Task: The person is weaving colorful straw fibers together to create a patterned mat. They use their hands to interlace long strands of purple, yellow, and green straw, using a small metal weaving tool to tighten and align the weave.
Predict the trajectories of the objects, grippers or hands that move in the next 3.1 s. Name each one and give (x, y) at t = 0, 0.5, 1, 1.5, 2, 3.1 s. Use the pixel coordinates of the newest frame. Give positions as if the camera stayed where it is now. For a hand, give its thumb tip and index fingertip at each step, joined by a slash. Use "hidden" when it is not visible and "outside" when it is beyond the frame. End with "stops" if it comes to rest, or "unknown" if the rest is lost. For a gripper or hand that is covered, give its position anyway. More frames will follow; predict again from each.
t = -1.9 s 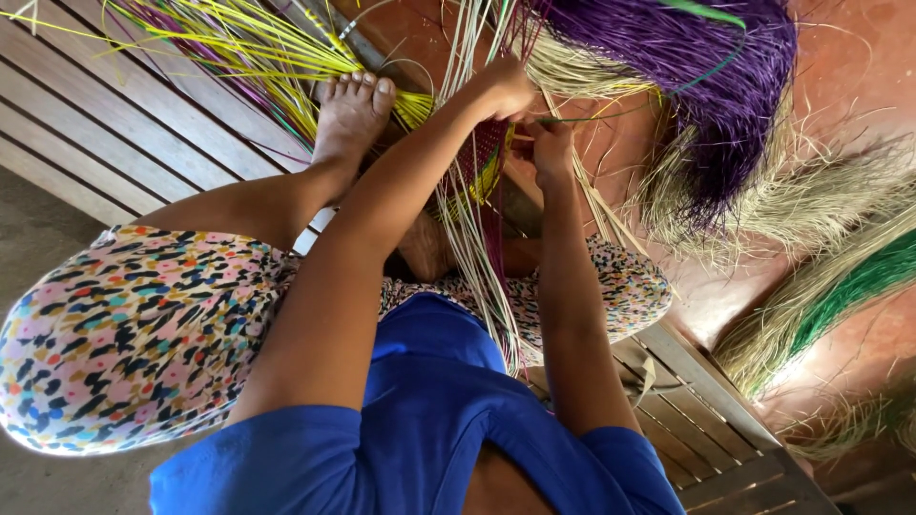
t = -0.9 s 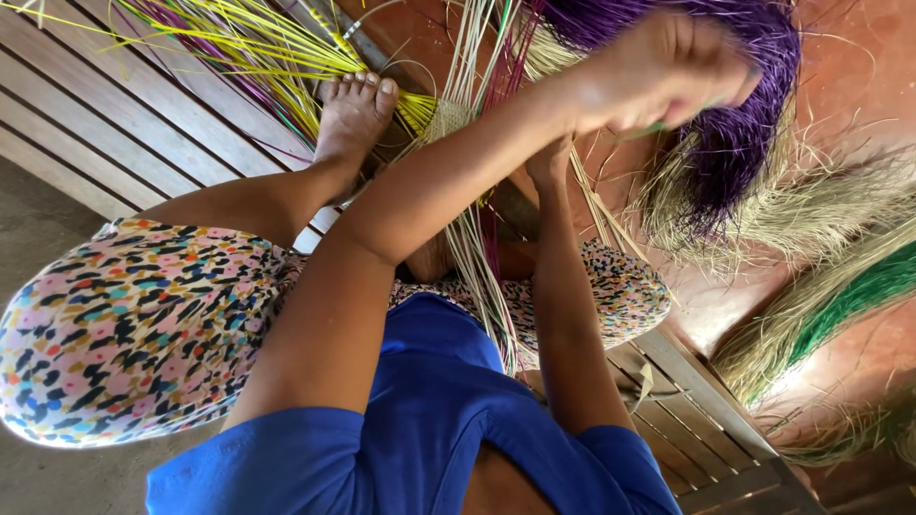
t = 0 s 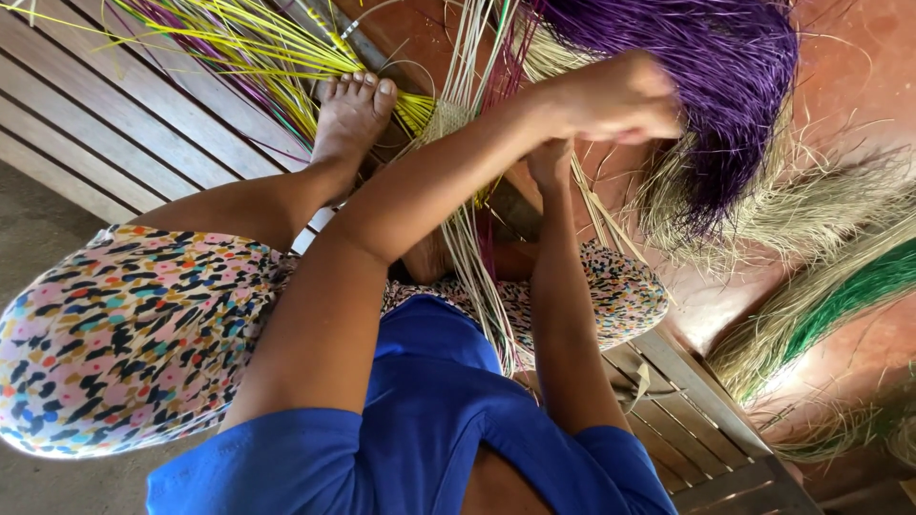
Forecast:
striped woven straw mat with loose ends: (458, 122) (475, 163) (456, 120) (477, 165) (478, 148) (468, 143)
single green straw strand: (654, 51) (654, 23) (669, 31) (684, 39) (555, 3) (207, 128)
left hand: (661, 131)/(644, 138) (506, 116)/(511, 118) (668, 132)/(643, 135) (509, 113)/(512, 121) (489, 120)/(496, 77) (470, 101)/(469, 106)
right hand: (522, 131)/(522, 132) (520, 116)/(515, 112) (525, 122)/(526, 132) (518, 112)/(511, 116) (527, 102)/(517, 109) (494, 117)/(516, 80)

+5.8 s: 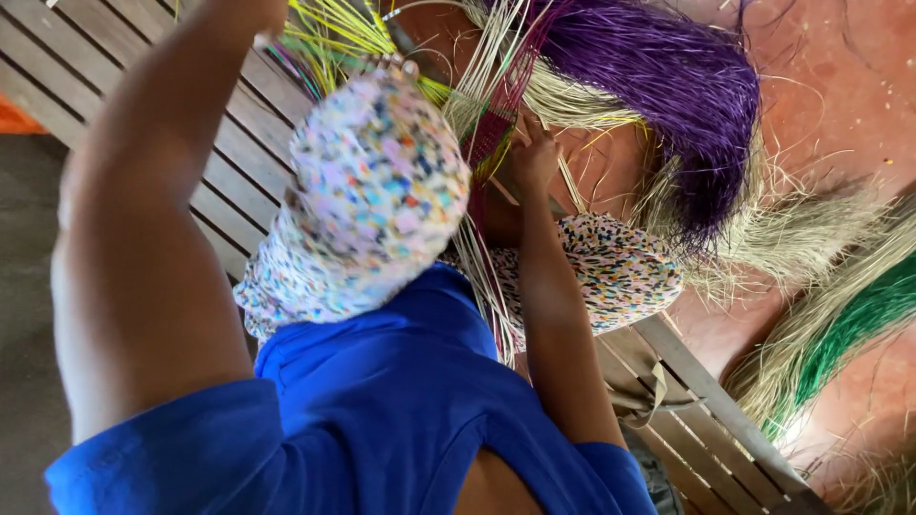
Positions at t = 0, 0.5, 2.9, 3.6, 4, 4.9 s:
striped woven straw mat with loose ends: (488, 137) (463, 153) (472, 171) (452, 214) (438, 210) (448, 212)
right hand: (513, 140)/(525, 117) (494, 155)/(491, 133) (450, 205)/(436, 180) (455, 183)/(467, 160) (446, 173)/(472, 169) (473, 154)/(479, 150)

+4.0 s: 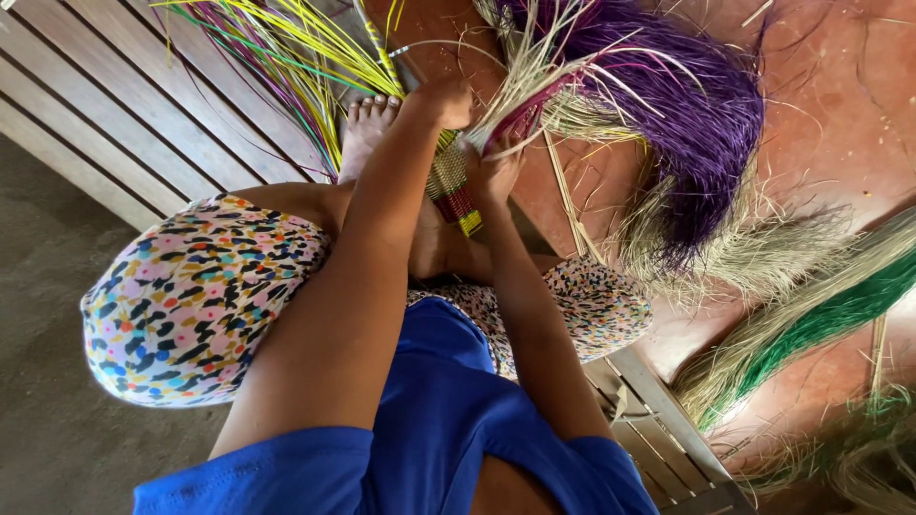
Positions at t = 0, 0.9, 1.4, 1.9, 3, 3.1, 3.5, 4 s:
left hand: (448, 122)/(459, 118) (454, 127)/(465, 118) (445, 126)/(460, 125) (450, 130)/(460, 121) (454, 140)/(469, 127) (457, 147)/(472, 112) (443, 131)/(467, 127) (444, 135)/(469, 115)
right hand: (466, 139)/(493, 135) (499, 121)/(506, 117) (467, 148)/(493, 136) (486, 128)/(497, 121) (519, 108)/(521, 113) (520, 96)/(527, 97) (482, 161)/(481, 153) (479, 146)/(491, 140)

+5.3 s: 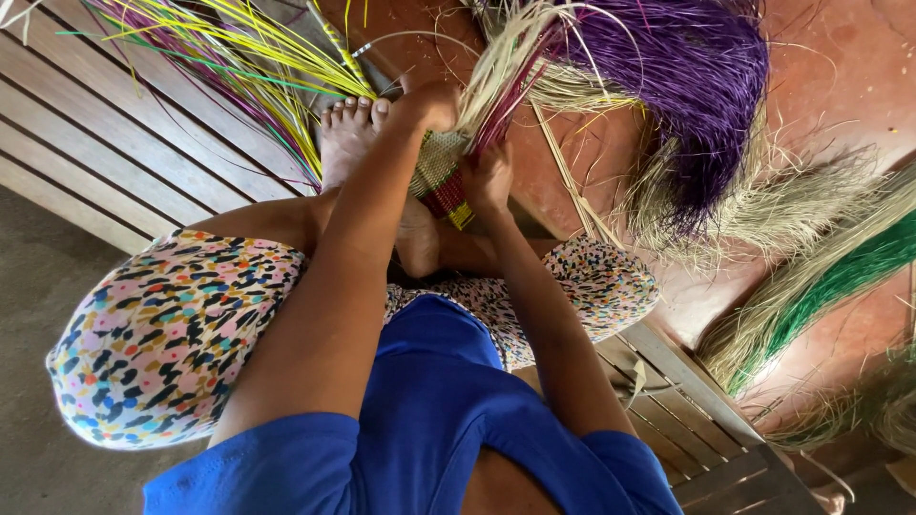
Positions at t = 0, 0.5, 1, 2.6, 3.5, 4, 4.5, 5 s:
striped woven straw mat with loose ends: (445, 176) (451, 173) (458, 172) (454, 172) (453, 177) (454, 168) stops
left hand: (438, 122)/(456, 100) (444, 121)/(462, 106) (447, 128)/(463, 97) (439, 122)/(462, 105) (471, 140)/(478, 121) (458, 134)/(471, 117) (458, 125)/(462, 115) (462, 123)/(463, 119)
right hand: (466, 146)/(468, 150) (483, 106)/(492, 115) (502, 91)/(505, 94) (495, 116)/(500, 118) (485, 156)/(481, 152) (471, 142)/(485, 138) (505, 104)/(517, 100) (482, 127)/(525, 93)

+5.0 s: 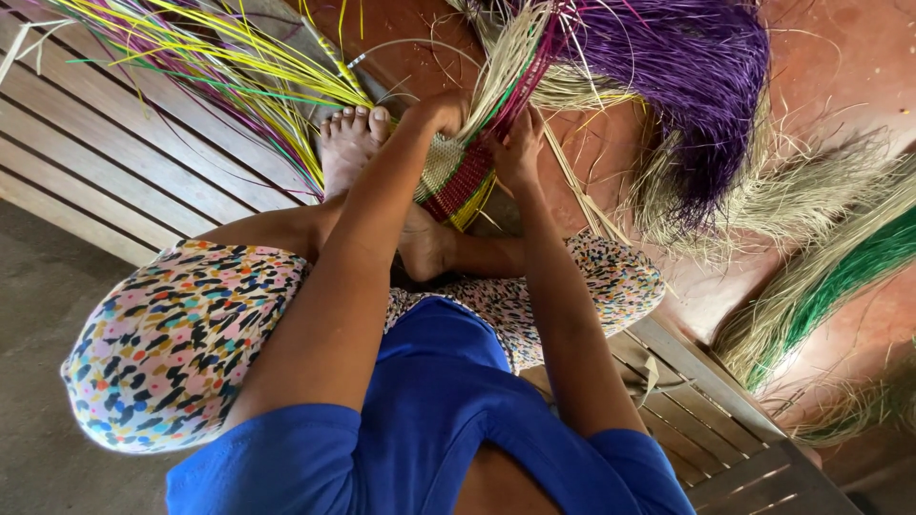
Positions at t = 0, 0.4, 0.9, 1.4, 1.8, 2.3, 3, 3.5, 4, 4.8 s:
left hand: (459, 128)/(460, 124) (468, 126)/(467, 128) (464, 123)/(471, 112) (447, 127)/(459, 122) (467, 134)/(480, 116) (472, 116)/(469, 121) (490, 115)/(480, 118) (480, 116)/(474, 116) (477, 121)/(474, 120) (472, 121)/(475, 119)
right hand: (478, 131)/(518, 95) (497, 121)/(531, 88) (510, 101)/(512, 108) (503, 117)/(506, 109) (517, 103)/(530, 95) (477, 157)/(503, 129) (475, 157)/(487, 151) (490, 142)/(502, 128) (477, 159)/(489, 153) (477, 156)/(487, 140)

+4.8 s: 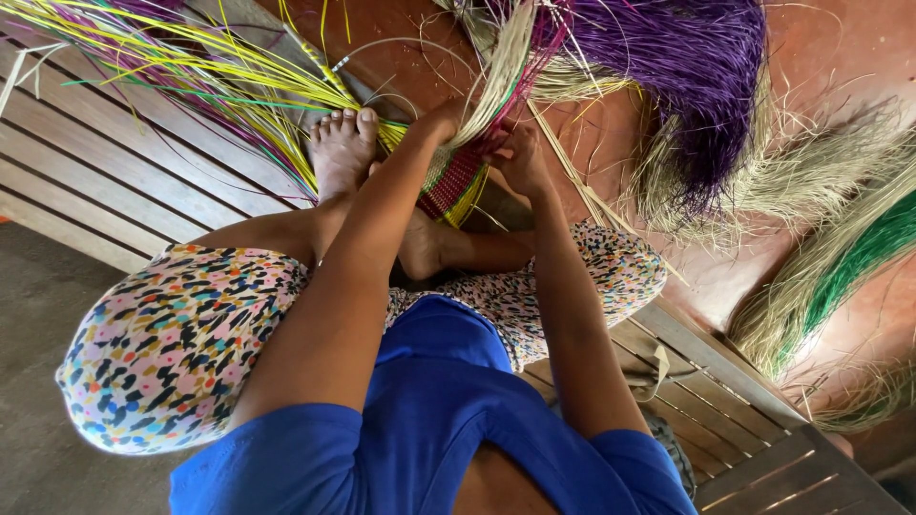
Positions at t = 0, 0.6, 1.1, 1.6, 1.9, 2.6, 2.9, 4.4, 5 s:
striped woven straw mat with loose ends: (454, 175) (454, 175) (453, 174) (454, 176) (451, 188) (467, 193) (467, 184) (448, 179) (458, 178)
left hand: (466, 123)/(469, 121) (483, 125)/(484, 122) (468, 116)/(475, 111) (476, 121)/(472, 119) (499, 102)/(487, 92) unknown
right hand: (472, 158)/(481, 141) (499, 118)/(510, 114) (484, 154)/(497, 139) (487, 144)/(486, 139) (468, 132)/(484, 121) (723, 348)/(710, 322) (560, 417)/(572, 425) (476, 169)/(487, 144) (471, 177)/(484, 145)

